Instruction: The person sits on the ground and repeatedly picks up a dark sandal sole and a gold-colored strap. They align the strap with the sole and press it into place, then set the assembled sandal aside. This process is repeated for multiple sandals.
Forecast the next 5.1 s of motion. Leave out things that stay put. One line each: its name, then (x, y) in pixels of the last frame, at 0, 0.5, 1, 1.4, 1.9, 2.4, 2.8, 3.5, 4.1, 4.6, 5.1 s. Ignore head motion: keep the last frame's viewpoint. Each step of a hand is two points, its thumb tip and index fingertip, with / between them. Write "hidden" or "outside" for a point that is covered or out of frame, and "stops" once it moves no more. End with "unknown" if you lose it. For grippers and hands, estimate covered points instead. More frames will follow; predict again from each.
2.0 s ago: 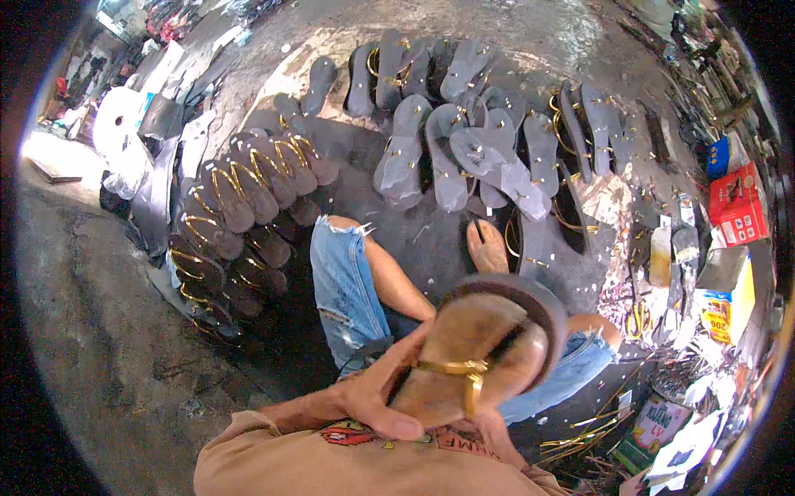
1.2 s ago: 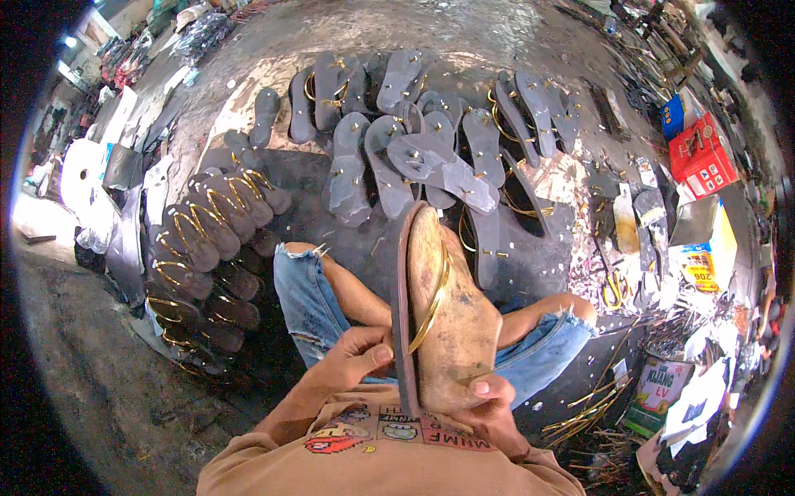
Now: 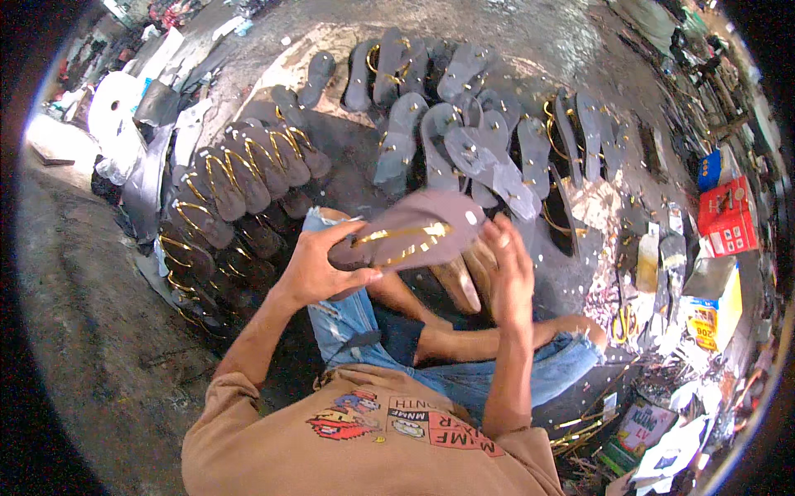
wooden shoe last: (457, 285) (457, 285) (457, 285) (457, 285) (457, 285) (457, 285) (435, 261) (425, 261) (401, 299) (411, 336) (458, 276)
dark sandal with gold strap: (407, 233) (386, 248) (190, 183) stops
dark sandal with gold strap: (492, 170) (492, 170) (520, 159) (460, 277) (484, 313) (440, 330) (380, 221) (417, 244) (429, 283) (457, 311) (471, 256)
left hand: (378, 279)/(365, 230) (331, 277)/(333, 252) (228, 225)/(233, 217) (463, 300)/(478, 262) (445, 322)/(484, 301) (421, 330)/(436, 305) (354, 170)/(369, 133) (395, 190)/(413, 166) (382, 281)/(414, 291) (383, 362)/(423, 325) (460, 318)/(437, 275)
right hand: (500, 237)/(494, 221) (459, 242)/(470, 217) (537, 206)/(554, 192) (465, 306)/(474, 288) (491, 335)/(503, 309) (445, 339)/(455, 320) (438, 288)/(467, 252) (441, 337)/(463, 282) (452, 331)/(451, 302) (444, 373)/(425, 375) (418, 363)/(476, 302)

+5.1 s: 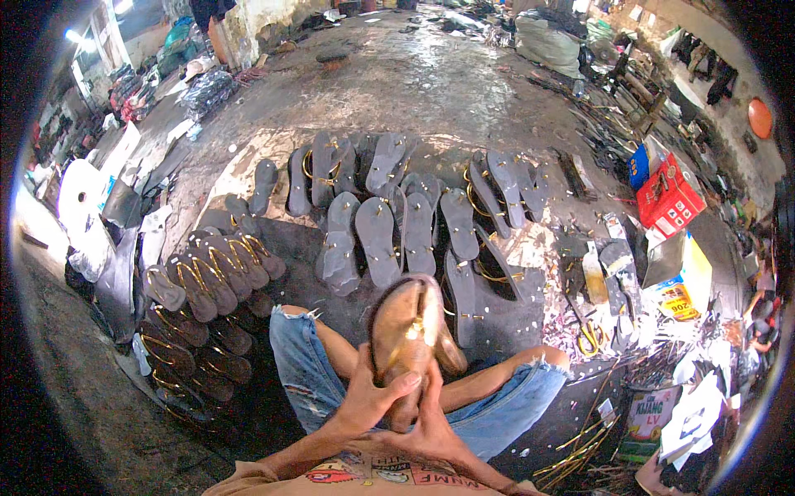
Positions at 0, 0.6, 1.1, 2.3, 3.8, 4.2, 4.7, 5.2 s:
wooden shoe last: (406, 341) (411, 347) (385, 311) (387, 320) stops
wooden shoe last: (450, 350) (450, 350) (450, 350) (450, 350) (450, 350) (450, 350) (441, 325) (368, 341)
dark sandal with gold strap: (405, 320) (379, 330) (379, 296) (316, 311) (161, 325) stops
dark sandal with gold strap: (378, 239) (378, 239) (378, 239) (378, 239) (433, 379) (374, 353) (317, 306) (327, 298)
left hand: (411, 372)/(388, 344) (383, 393)/(395, 405) (358, 344)/(368, 330) (280, 352)/(275, 337) (420, 377)/(433, 359) (374, 359)/(377, 331) (265, 269)/(262, 248) (301, 275)/(303, 251)
right hand: (389, 418)/(428, 359) (410, 435)/(418, 368) (372, 380)/(417, 318) (388, 305)/(400, 276) (441, 386)/(445, 349) (429, 366)/(440, 346) (456, 350)/(461, 328) (403, 392)/(416, 356)

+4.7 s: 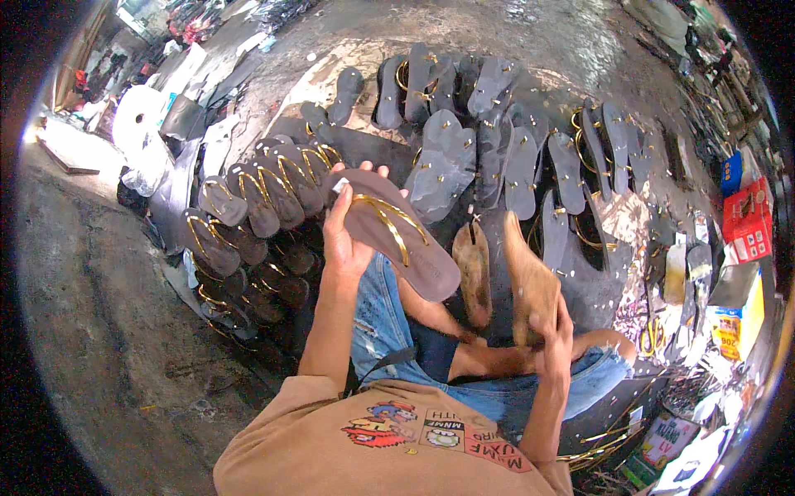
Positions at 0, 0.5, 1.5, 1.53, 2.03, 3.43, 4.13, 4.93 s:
wooden shoe last: (532, 283) (464, 295) (453, 329) (455, 334) (512, 383) (500, 305) (488, 324) (511, 266)
dark sandal with gold strap: (395, 233) (412, 228) (484, 305) (488, 307) (551, 366) (482, 266) (415, 225) (498, 302)
left hand: (343, 186)/(341, 161) (390, 199)/(395, 170) (431, 304)/(469, 321) (430, 307)/(468, 325) (460, 406)/(499, 368) (488, 329)/(504, 340) (406, 230)/(450, 236) (446, 331)/(449, 319)
right hand: (537, 312)/(545, 287) (480, 354)/(504, 316) (504, 342)/(487, 339) (500, 347)/(483, 345) (491, 380)/(478, 385) (469, 400)/(543, 308) (483, 359)/(531, 300) (541, 302)/(553, 252)

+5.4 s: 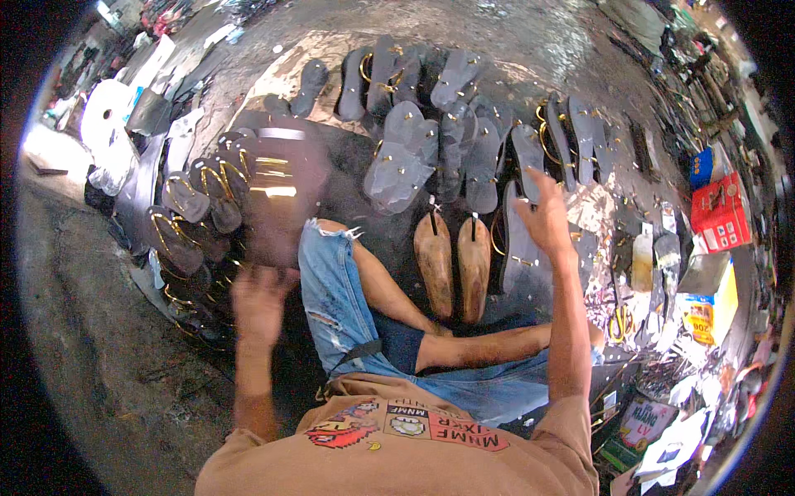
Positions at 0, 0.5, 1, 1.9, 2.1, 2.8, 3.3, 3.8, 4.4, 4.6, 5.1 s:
wooden shoe last: (473, 267) (473, 267) (473, 267) (473, 267) (473, 267) (473, 267) (471, 256) (426, 298) (431, 262) (411, 270) (396, 348)
dark sandal with gold strap: (283, 192) (152, 290) (174, 330) hidden hidden hidden hidden hidden hidden hidden hidden
dark sandal with gold strap: (528, 159) (565, 155) (546, 174) (459, 286) (501, 331) (485, 331) (389, 244) (361, 218) (414, 242) (404, 256) (429, 330)
left hand: (276, 279)/(276, 268) (166, 310)/(169, 305) (184, 339)/(186, 335) (440, 299)/(464, 275) (459, 328)/(495, 309) (450, 341)/(478, 327) (351, 175)/(367, 150) (335, 186)/(327, 155) (393, 202)/(395, 176) (393, 268)/(418, 260) (341, 331)/(403, 335)
right hand: (513, 213)/(519, 173) (600, 181)/(608, 176) (594, 206)/(594, 198) (468, 303)/(482, 271) (483, 343)/(500, 304) (471, 339)/(486, 305) (463, 300)/(490, 263) (453, 349)/(467, 311) (439, 317)/(460, 278) (419, 330)/(439, 293) (450, 369)/(439, 391)

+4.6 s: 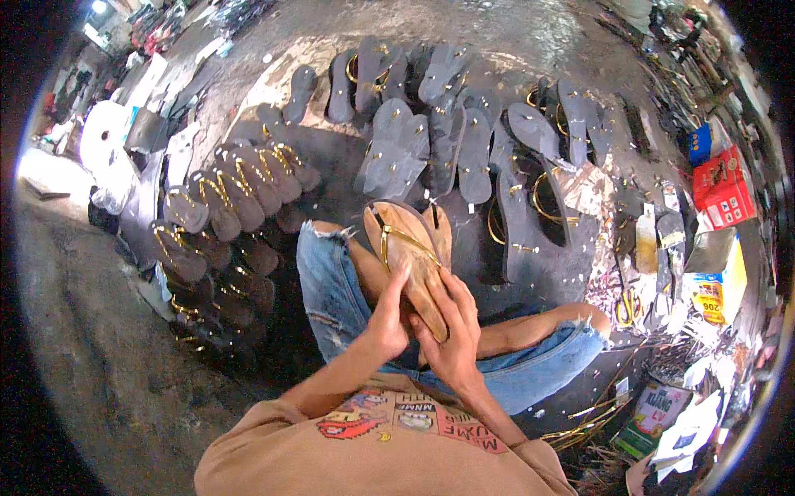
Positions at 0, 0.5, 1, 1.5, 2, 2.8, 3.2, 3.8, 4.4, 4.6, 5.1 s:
wooden shoe last: (410, 263) (397, 341) (457, 333) (466, 313) (425, 307) (475, 264) stops
dark sandal with gold strap: (401, 248) (430, 320) (485, 301) (431, 297) (403, 271) (369, 232) (441, 281) (460, 274) (147, 279) (158, 282) hidden
dark sandal with gold strap: (475, 155) (475, 155) (475, 155) (475, 155) (475, 155) (475, 155) (475, 155) (475, 155) (475, 155) (475, 155) (440, 223)
left hand: (392, 262)/(418, 254) (341, 325)/(404, 328) (431, 396)/(454, 313) (415, 336)/(415, 339) (429, 351)/(442, 360) (343, 233)/(394, 232) (408, 299)/(468, 306) (420, 327)/(421, 307) (162, 291)/(157, 286) (164, 301)/(162, 301) (405, 234)/(389, 194)
right hand: (421, 322)/(439, 285) (452, 361)/(443, 385) (457, 345)/(445, 336) (454, 407)/(447, 348) (421, 411)/(480, 304) (462, 304)/(492, 259) (484, 267)/(521, 204) (498, 241)/(485, 226) (483, 222)/(495, 200) (484, 202)/(485, 179) (487, 287)/(492, 273)

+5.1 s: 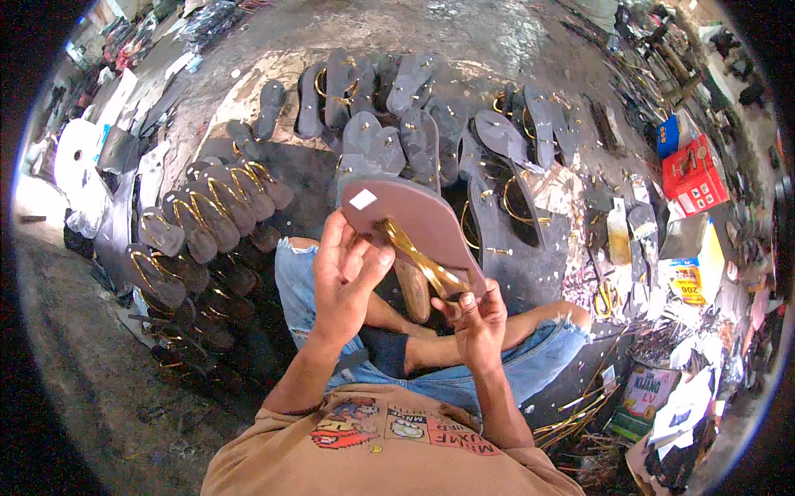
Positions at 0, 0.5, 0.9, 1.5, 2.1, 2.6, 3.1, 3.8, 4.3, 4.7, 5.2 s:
wooden shoe last: (448, 275) (448, 275) (448, 275) (458, 268) (406, 291) (407, 262) (386, 335) (418, 307) (458, 286) (446, 284) (444, 265)
dark sandal with gold strap: (412, 233) (463, 305) (452, 315) (349, 233) (360, 227) (388, 245) (413, 312) (420, 280) (417, 269) (404, 265) (418, 244)
left hand: (381, 249)/(363, 210) (443, 313)/(462, 301) (432, 322)/(451, 304) (300, 183)/(303, 161) (343, 203)/(340, 170) (364, 223)/(383, 209) (355, 327)/(395, 328) (418, 356)/(400, 291) (411, 309)/(408, 308) (414, 336)/(432, 332) (397, 266)/(427, 254)
right hand: (465, 293)/(468, 278) (486, 320)/(483, 294) (461, 324)/(463, 289) (469, 297)/(480, 271) (436, 350)/(449, 302) (421, 322)/(435, 282) (436, 346)/(417, 357) (424, 345)/(416, 333) (447, 377)/(438, 320) (445, 398)/(459, 317) (426, 349)/(469, 275)

